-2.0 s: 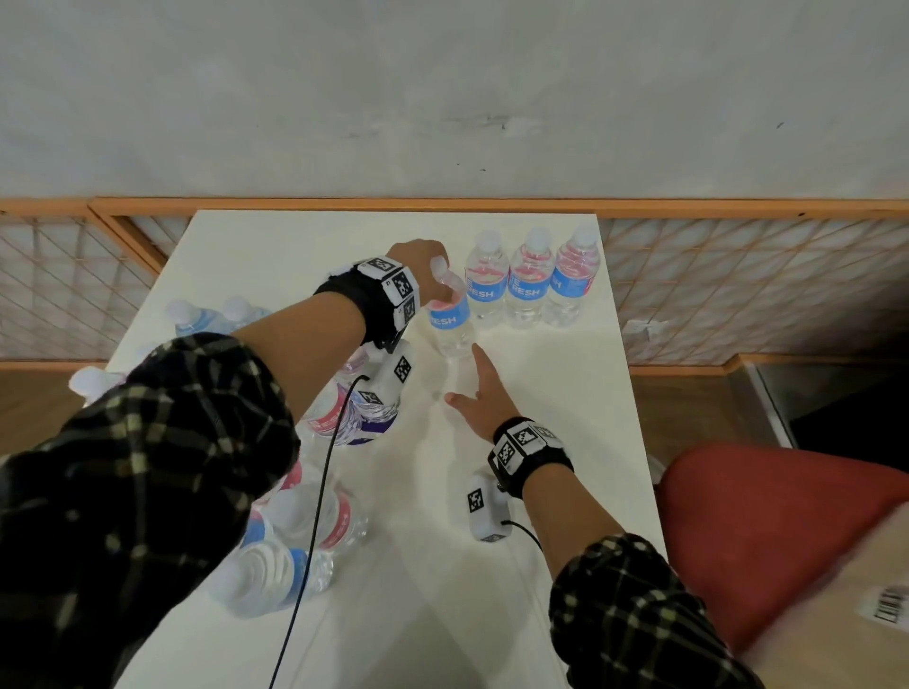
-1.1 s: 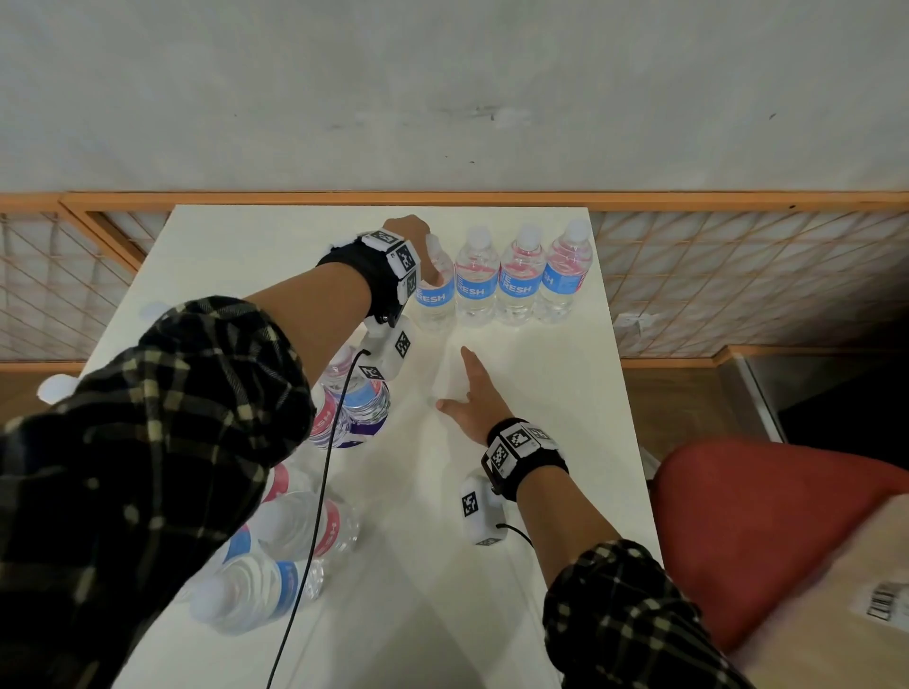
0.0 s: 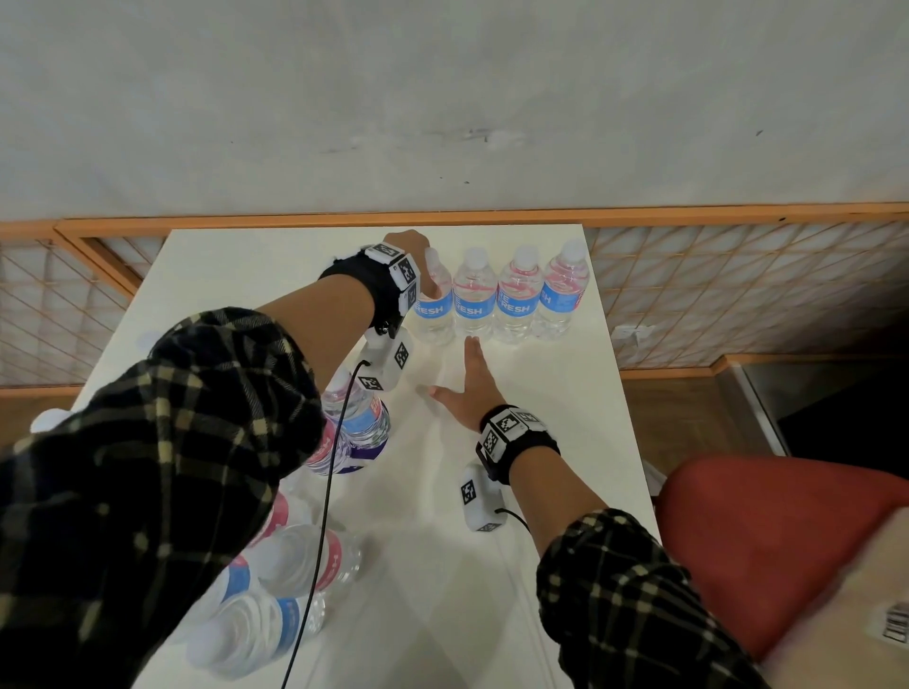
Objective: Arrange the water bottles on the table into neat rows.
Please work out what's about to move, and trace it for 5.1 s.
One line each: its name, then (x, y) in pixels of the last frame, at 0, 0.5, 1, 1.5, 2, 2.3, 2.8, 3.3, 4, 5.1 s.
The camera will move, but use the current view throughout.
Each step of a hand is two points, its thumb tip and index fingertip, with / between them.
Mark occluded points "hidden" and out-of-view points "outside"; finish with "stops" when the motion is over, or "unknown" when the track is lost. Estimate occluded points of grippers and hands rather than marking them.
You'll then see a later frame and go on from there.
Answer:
small water bottle with blue and pink label: (364, 418) (362, 418) (450, 386) (578, 390) (583, 394) (569, 399) (573, 386) (581, 386) (576, 346) (577, 330)
small water bottle with blue and pink label: hidden (317, 370) (327, 378) (437, 397) (519, 396) (521, 392) (527, 393) (507, 403) (531, 347) (529, 327)
left hand: (428, 286)/(416, 272) (395, 304)/(383, 280) (311, 339)/(300, 342) (458, 373)/(430, 347) (533, 374)/(530, 346) (531, 369)/(526, 344) (558, 362)/(525, 347) (533, 393)/(481, 345) (541, 379)/(507, 349) (533, 364)/(504, 335)
right hand: (425, 386)/(471, 339) (351, 448)/(370, 383) (425, 415)/(457, 373) (552, 415)/(589, 378) (543, 426)/(584, 392) (537, 438)/(578, 392) (534, 403)/(584, 376) (553, 422)/(598, 394) (557, 380)/(584, 356) (560, 373)/(583, 346)

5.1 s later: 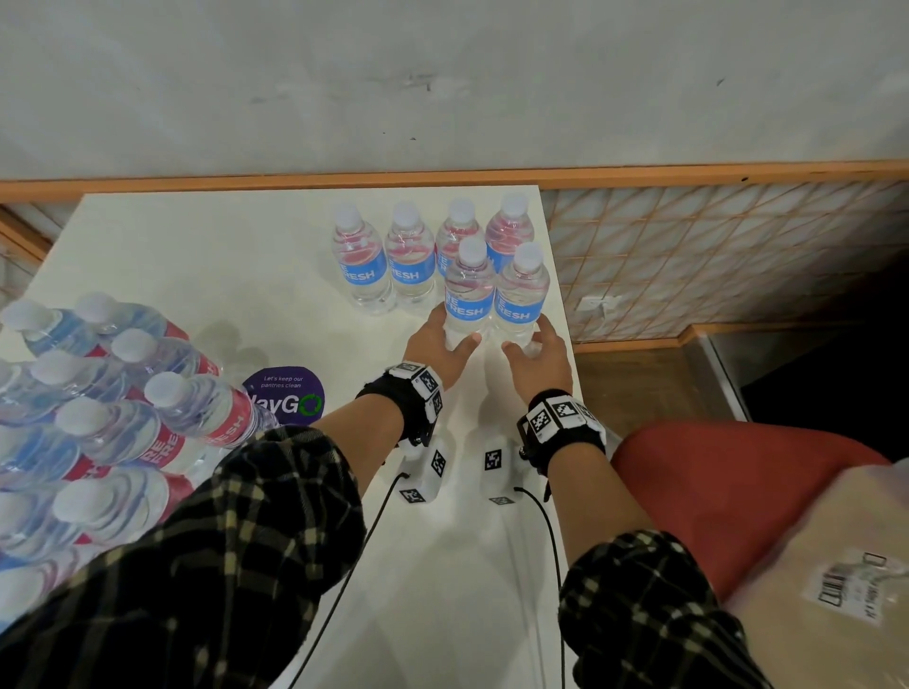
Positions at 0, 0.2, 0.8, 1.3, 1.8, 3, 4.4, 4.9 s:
small water bottle with blue and pink label: (227, 559) (227, 559) (227, 559) (227, 559) (227, 559) (331, 507) (414, 363) (412, 334)
small water bottle with blue and pink label: (170, 624) (170, 624) (170, 624) (170, 624) (170, 624) (179, 615) (361, 349) (357, 322)
left hand: (476, 332)/(448, 302) (473, 333)/(442, 309) (469, 331)/(443, 309) (462, 375)/(436, 343) (372, 458)/(374, 417) (150, 646)/(227, 562) (356, 369)/(337, 315) (364, 333)/(345, 288)
right hand: (507, 341)/(533, 313) (504, 338)/(535, 315) (500, 332)/(533, 311) (495, 360)/(529, 341) (435, 473)/(451, 453) (327, 529)/(370, 462) (408, 399)/(446, 372) (410, 369)/(448, 351)

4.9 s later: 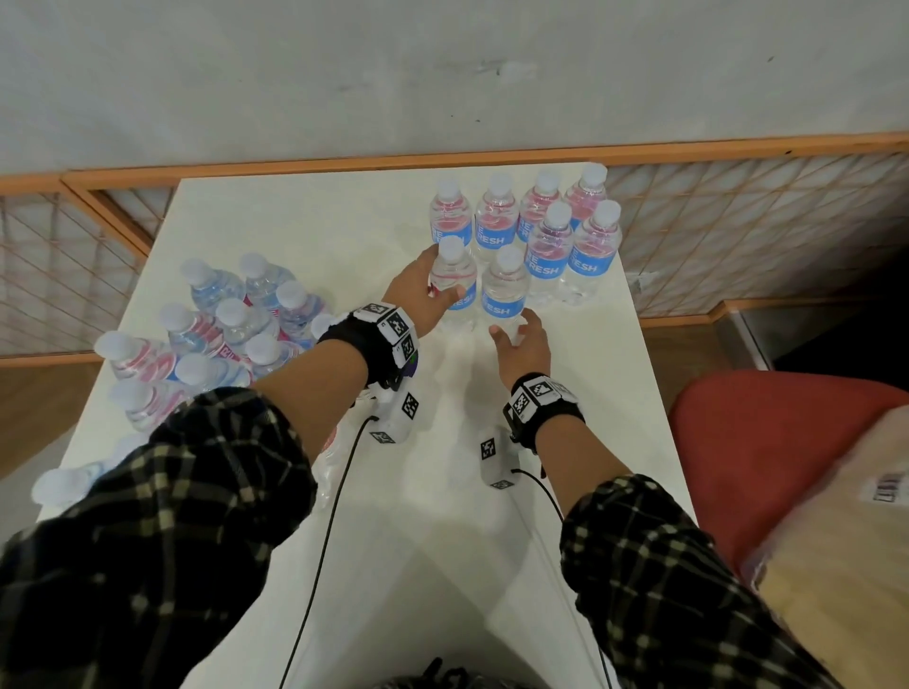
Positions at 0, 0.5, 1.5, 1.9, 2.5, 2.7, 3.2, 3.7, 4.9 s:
small water bottle with blue and pink label: (504, 290) (499, 269) (502, 260) stops
small water bottle with blue and pink label: (453, 281) (450, 266) hidden hidden (455, 263) stops
small water bottle with blue and pink label: (327, 328) (327, 328) (327, 328) (327, 328) (327, 328) (327, 328) (327, 328) (327, 328) (368, 387)
left hand: (468, 287)/(445, 251) (454, 274)/(436, 238) (497, 253)/(506, 197) (504, 239)/(512, 197) (465, 274)/(439, 233) (461, 269)/(442, 229) (482, 265)/(420, 195) (475, 269)/(435, 196) unknown
right hand: (495, 324)/(524, 310) (492, 305)/(519, 304) (492, 314)/(516, 306) (487, 329)/(511, 303) (479, 338)/(514, 301) (476, 338)/(513, 299) (466, 338)/(510, 292) (467, 336)/(508, 292) (357, 406)/(383, 351)

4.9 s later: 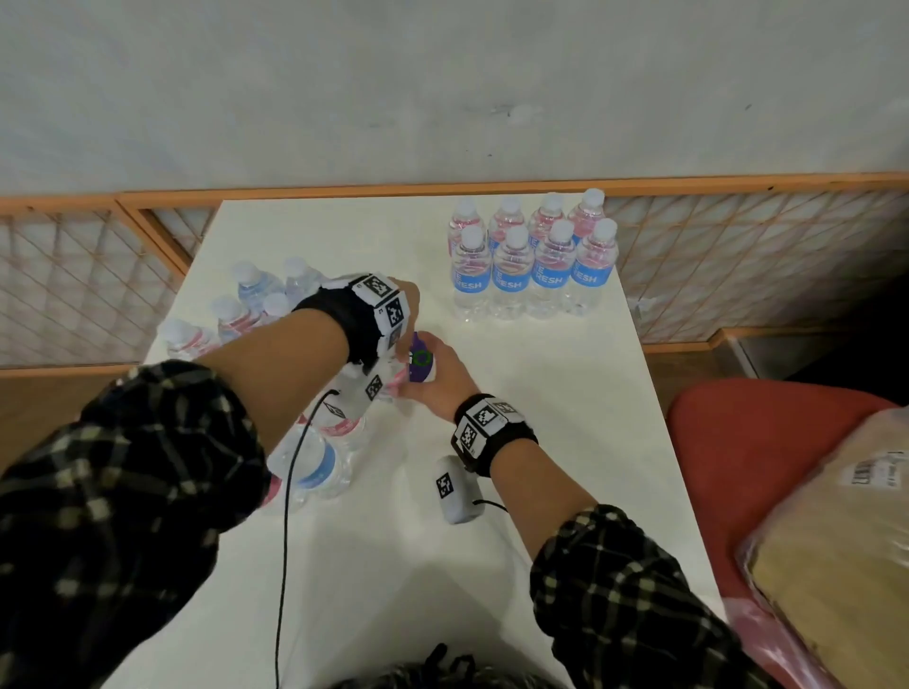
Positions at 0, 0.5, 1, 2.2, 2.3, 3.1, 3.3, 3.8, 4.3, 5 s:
small water bottle with blue and pink label: (393, 369) (509, 376) (544, 424) (609, 370) (612, 357) (604, 320) (602, 314) (607, 304) (606, 301) (604, 296)
small water bottle with blue and pink label: (338, 412) (338, 414) (338, 415) (551, 358) (552, 349) (551, 320) (554, 312) (554, 306) (559, 298) (557, 296)
right hand: (381, 390)/(404, 346) (482, 397)/(509, 363) (514, 436)/(553, 408) (583, 401)/(618, 364) (582, 386)/(615, 347) (583, 353)/(614, 332) (578, 347)/(606, 333) (585, 341)/(612, 322) (581, 337)/(609, 323) (576, 332)/(607, 321)

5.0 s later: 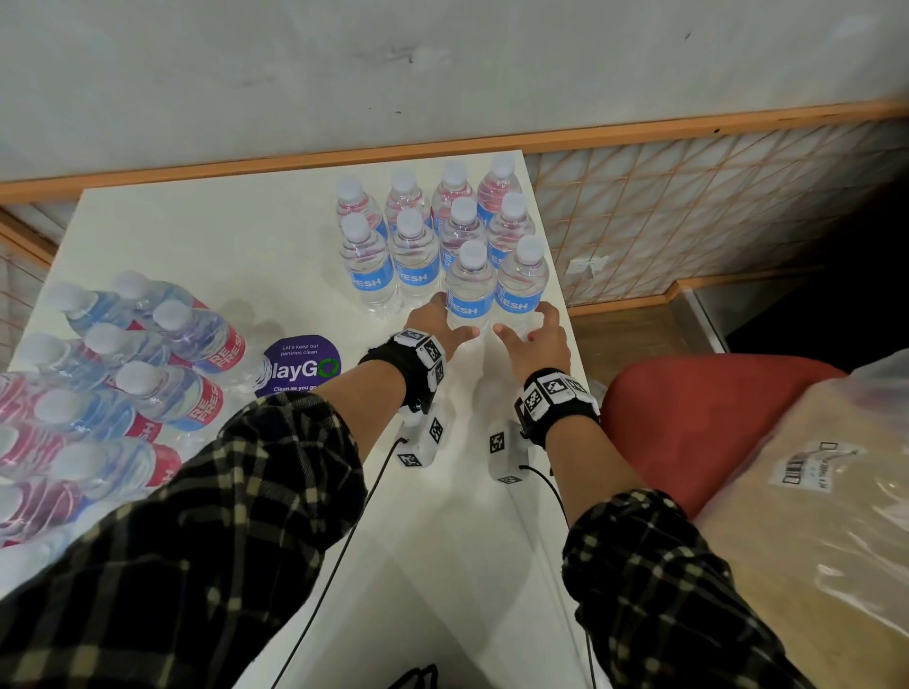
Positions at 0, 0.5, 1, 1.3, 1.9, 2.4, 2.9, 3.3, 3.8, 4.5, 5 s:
small water bottle with blue and pink label: hidden hidden hidden hidden (117, 555) (183, 540) (364, 444) (379, 432) (391, 399) (406, 354) (407, 322)
small water bottle with blue and pink label: (175, 396) (175, 396) (175, 396) (175, 396) (181, 405) (205, 430) (343, 406) (364, 377) (365, 378) (362, 371) (367, 368)
left hand: (478, 326)/(450, 296) (477, 328)/(451, 298) (464, 349)/(432, 318) (447, 386)/(437, 359) (173, 388)/(184, 350) (207, 401)/(214, 377) (350, 382)/(351, 356) (379, 353)/(370, 330) (370, 353)/(362, 334) (367, 351)/(367, 329) (368, 351)/(369, 327)
right hand: (498, 323)/(535, 305) (502, 325)/(536, 302) (498, 337)/(539, 310) (487, 375)/(515, 354) (179, 543)/(193, 478) (219, 532)/(248, 449) (379, 437)/(407, 382) (382, 430)/(406, 365) (407, 377)/(411, 323) (425, 403)/(468, 366) (412, 356)/(450, 336)

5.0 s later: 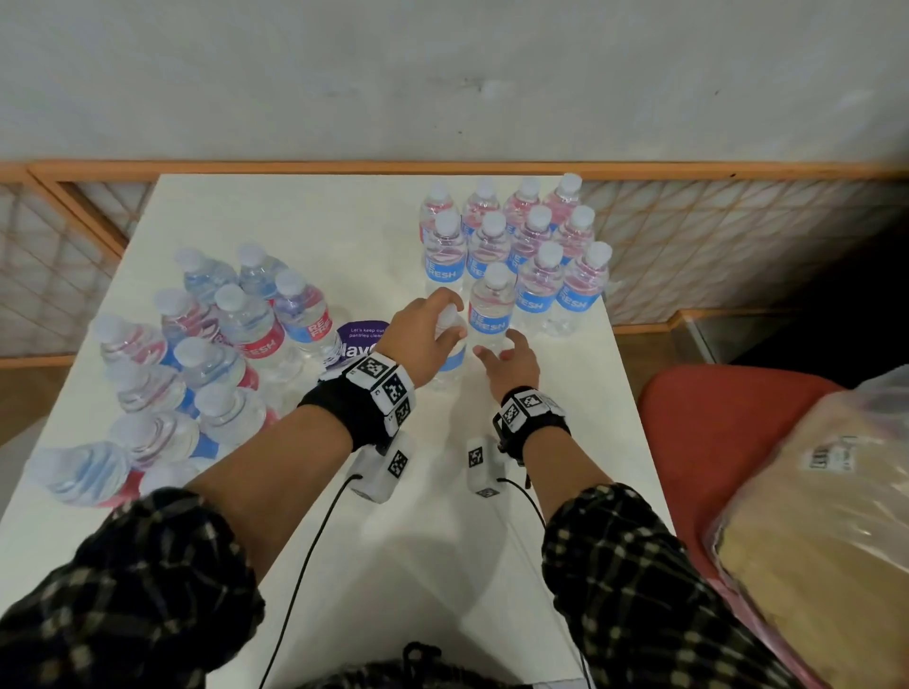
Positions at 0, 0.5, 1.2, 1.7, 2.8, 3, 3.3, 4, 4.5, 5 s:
small water bottle with blue and pink label: (450, 345) (448, 342) (449, 348) (449, 348) (451, 309) stops
left hand: (458, 328)/(457, 309) (466, 325)/(459, 294) (499, 266)/(494, 248) (500, 268)/(497, 247) (457, 309)/(451, 276) (456, 306)/(451, 275) (457, 304)/(451, 273) stops
right hand: (476, 344)/(506, 331) (482, 341)/(507, 335) (544, 269)/(549, 235) (549, 267)/(549, 235) (556, 188)/(555, 168) (538, 191)/(544, 159) (530, 185)/(531, 175) (523, 188)/(529, 168) (502, 153)/(504, 136) (493, 181)/(488, 182)

